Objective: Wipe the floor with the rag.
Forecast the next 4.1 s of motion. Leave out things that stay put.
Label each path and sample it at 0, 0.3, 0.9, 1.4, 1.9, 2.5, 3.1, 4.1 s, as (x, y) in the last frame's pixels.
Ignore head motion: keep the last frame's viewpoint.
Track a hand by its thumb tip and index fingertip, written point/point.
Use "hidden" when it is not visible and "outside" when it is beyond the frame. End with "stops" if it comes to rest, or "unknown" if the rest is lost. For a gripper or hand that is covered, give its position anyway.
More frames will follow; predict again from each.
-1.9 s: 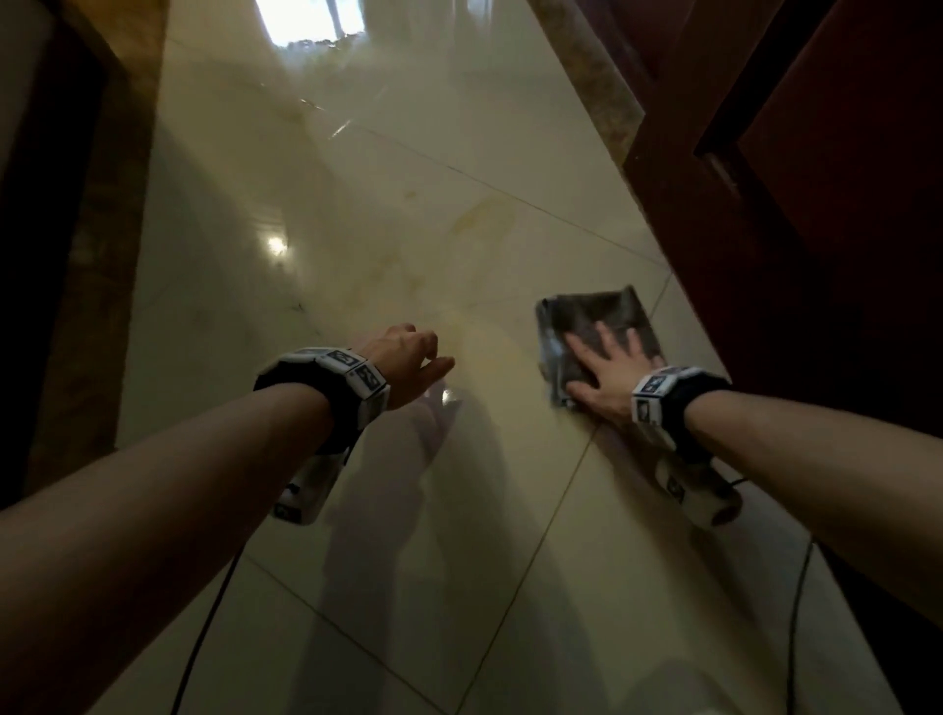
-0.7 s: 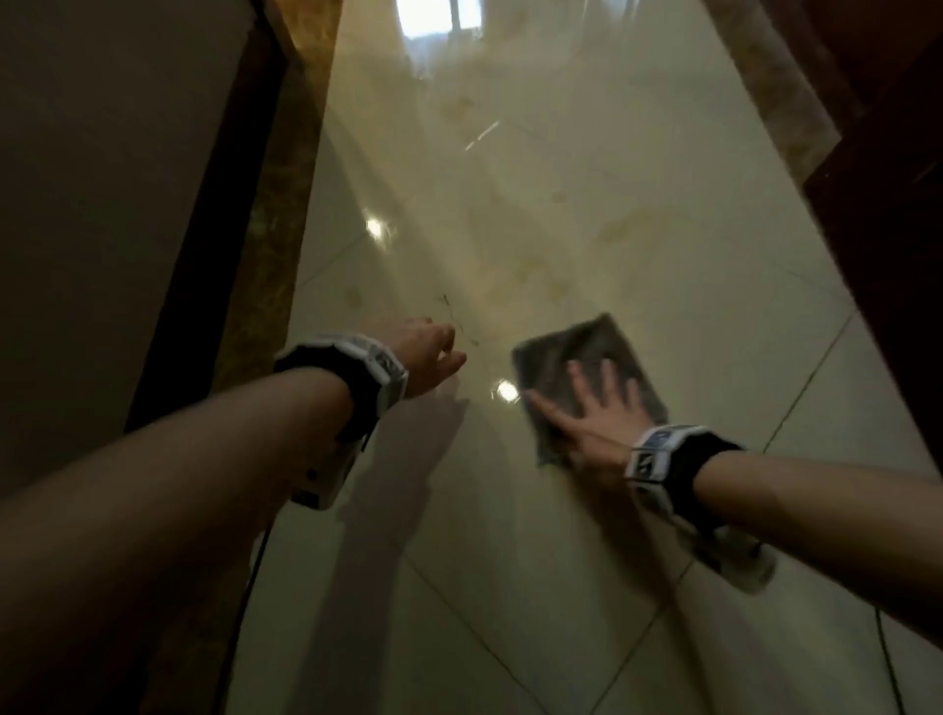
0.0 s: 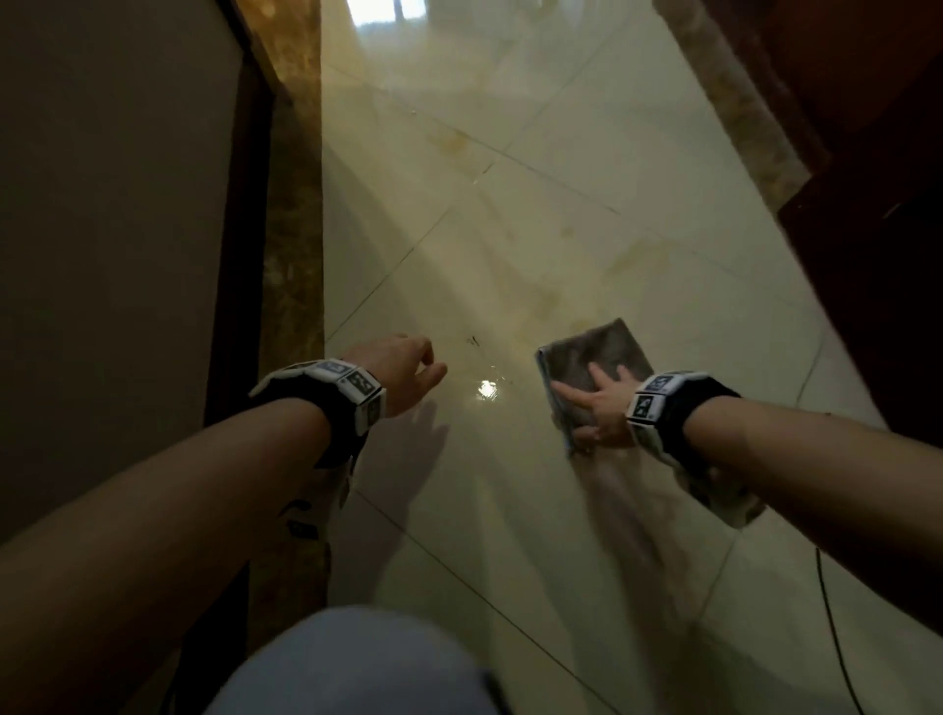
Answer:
folded gray rag: (595, 380) (593, 382) (514, 396) (517, 352) (444, 474) (429, 442) (413, 356) (383, 408)
left hand: (447, 363)/(428, 359) (449, 331)/(430, 323) (431, 340)/(415, 331) (385, 368)/(372, 361) (382, 371)/(371, 363) (355, 380)/(345, 372) (330, 394)/(322, 390) (336, 384)/(326, 376)
right hand: (573, 437)/(556, 384) (598, 397)/(593, 366) (503, 455)/(479, 419) (519, 388)/(491, 356) (494, 522)/(420, 502) (468, 514)/(398, 478) (423, 430)/(380, 380) (408, 481)/(346, 438)

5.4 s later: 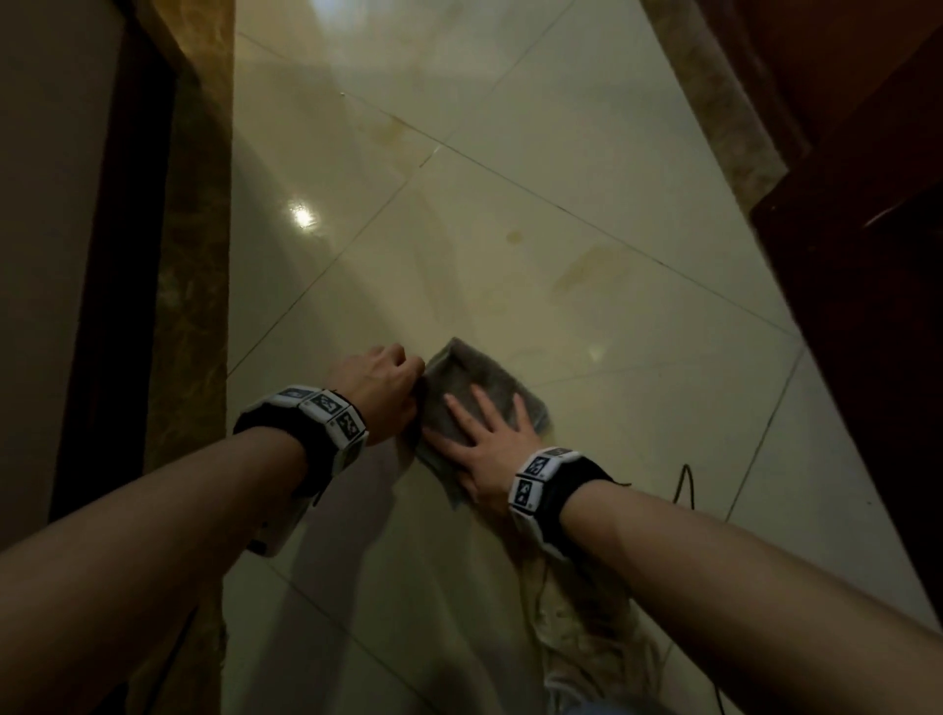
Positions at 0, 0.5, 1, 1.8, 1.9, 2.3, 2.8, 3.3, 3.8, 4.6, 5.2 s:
folded gray rag: (476, 414) (637, 323) (533, 364) (524, 226) (522, 221) (523, 208) (531, 200) (624, 211) (676, 212) (632, 217) (456, 237)
left hand: (417, 394)/(409, 381) (441, 380)/(443, 357) (450, 363)/(447, 344) (388, 288)/(380, 274) (379, 266)/(369, 252) (360, 220)/(352, 207) (500, 200)/(493, 196) (547, 229)/(559, 212) (519, 220)/(520, 205) (469, 262)/(475, 214) (356, 276)/(337, 248)
right hand: (454, 480)/(424, 429) (606, 358)/(606, 312) (520, 427)/(495, 371) (511, 278)/(491, 232) (515, 282)/(491, 231) (524, 275)/(488, 215) (522, 254)/(493, 208) (608, 261)/(592, 211) (637, 248)/(642, 202) (603, 248)/(598, 212) (469, 281)/(427, 257)

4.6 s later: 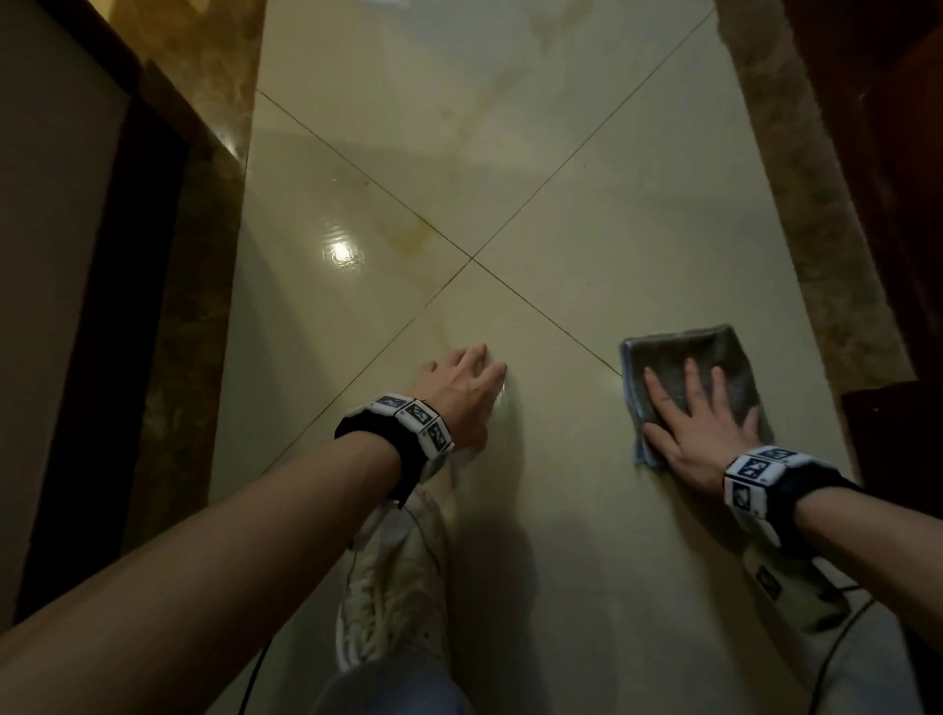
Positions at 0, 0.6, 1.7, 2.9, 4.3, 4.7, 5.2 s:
folded gray rag: (690, 395) (472, 400) (469, 364) (412, 536) (308, 553) (314, 381) (270, 493)
left hand: (484, 429)/(500, 364) (354, 435)/(338, 394) (322, 438)/(311, 409) (286, 469)/(277, 425) (171, 478)/(151, 446) (182, 473)/(159, 437) (206, 428)/(181, 387)
right hand: (647, 426)/(648, 374) (481, 456)/(436, 421) (459, 442)/(435, 380) (480, 568)/(406, 569) (366, 601)/(294, 607) (319, 422)/(282, 393) (289, 536)/(250, 519)

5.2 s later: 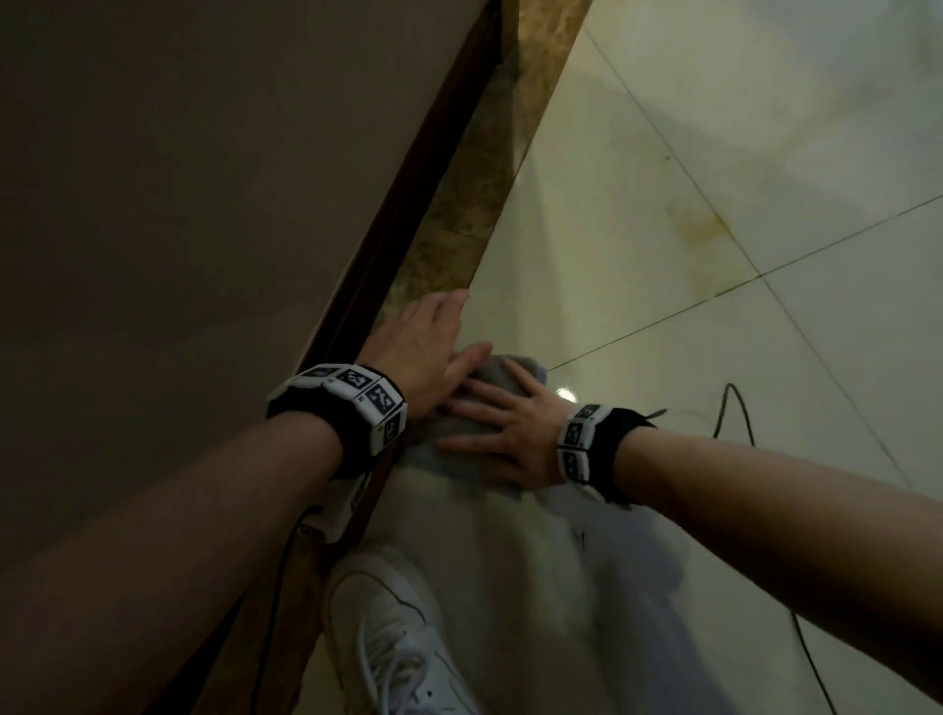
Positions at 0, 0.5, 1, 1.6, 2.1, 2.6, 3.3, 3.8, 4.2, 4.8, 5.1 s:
folded gray rag: (479, 423) (601, 346) (777, 384) (791, 370) (917, 388) outside (938, 516) outside (879, 698) outside (932, 449)
left hand: (483, 341)/(460, 291) (550, 311)/(543, 267) (745, 261)/(756, 223) (852, 223)/(849, 196) (819, 268)/(814, 248) (848, 310)/(850, 287) (864, 341)/(872, 322) (837, 324)/(848, 309) (842, 332)/(851, 316) (844, 320)/(854, 305) (804, 296)/(822, 282)
right hand: (488, 471)/(450, 439) (573, 398)/(551, 351) (753, 425)/(735, 372) (774, 418)/(740, 379) (866, 399)/(866, 353) (932, 449)/outside (860, 558)/(892, 471) outside outside/(827, 666) (912, 477)/outside (909, 509)/(880, 441)

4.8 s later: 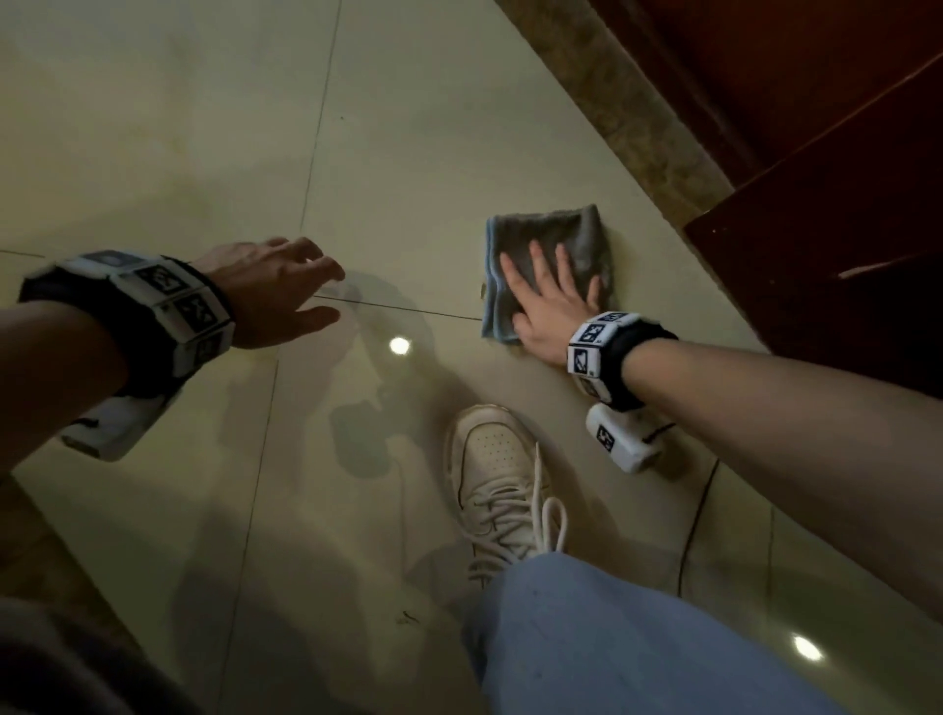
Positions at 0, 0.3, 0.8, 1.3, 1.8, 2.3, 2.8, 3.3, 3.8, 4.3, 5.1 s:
folded gray rag: (547, 273) (497, 302) (346, 309) (361, 222) (238, 482) (285, 242) (197, 532) (118, 468) (181, 257) (138, 342) (98, 366)
left hand: (343, 312)/(349, 272) (302, 323)/(311, 279) (208, 330)/(212, 287) (133, 345)/(126, 292) (92, 357)/(67, 276) (80, 372)/(56, 302) outside outside outside (34, 392)/(32, 371) outside
right hand: (513, 320)/(499, 258) (526, 353)/(472, 329) (370, 380)/(304, 345) (359, 277)/(323, 217) (289, 545)/(228, 531) (263, 294)/(236, 244) (269, 540)/(191, 571) (168, 526)/(78, 535) (187, 311)/(143, 270) (163, 429)/(95, 391) (150, 448)/(61, 428)

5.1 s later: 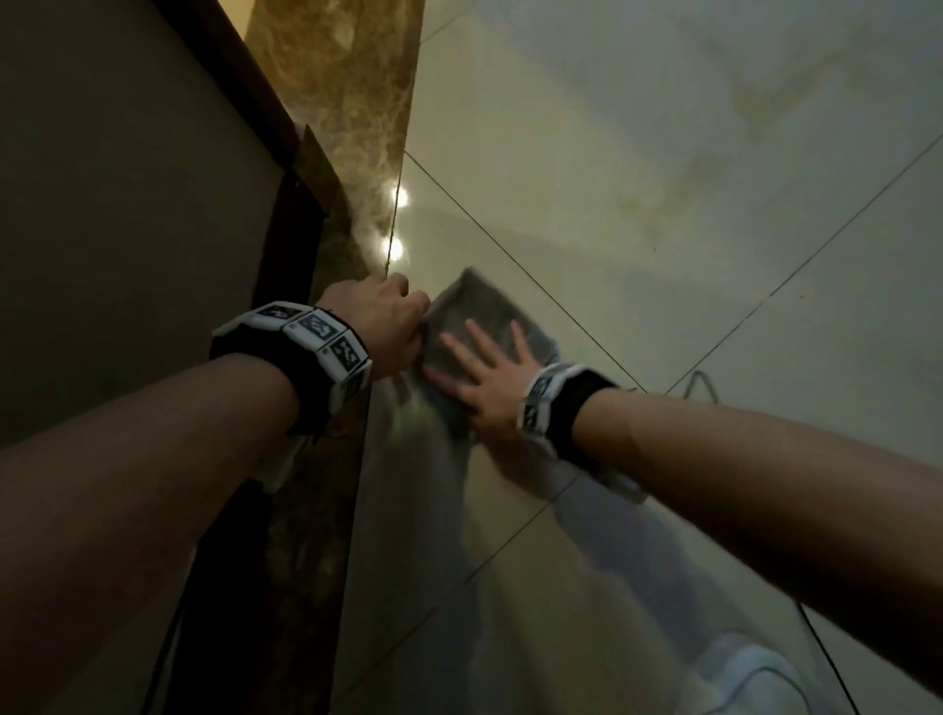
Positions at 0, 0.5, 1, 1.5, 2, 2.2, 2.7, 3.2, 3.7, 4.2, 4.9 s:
folded gray rag: (483, 349) (517, 257) (456, 402) (739, 324) (776, 258) (783, 246) (834, 224) (934, 235) (709, 269) (725, 211) (667, 185)
left hand: (427, 328)/(420, 306) (410, 338)/(408, 300) (432, 335)/(428, 302) (573, 285)/(569, 255) (696, 220)/(690, 192) (721, 159)/(709, 132) (768, 183)/(761, 162) (753, 192)/(743, 173) (663, 164)/(647, 146) (599, 161)/(574, 148) (602, 162)/(579, 152)
right hand: (465, 433)/(426, 371) (489, 309)/(478, 257) (466, 467)/(419, 429) (718, 379)/(695, 324) (760, 317)/(733, 263) (759, 302)/(736, 250) (799, 275)/(788, 222) (874, 277)/(886, 224) (703, 325)/(664, 276) (694, 257)/(678, 206) (639, 241)/(619, 183)

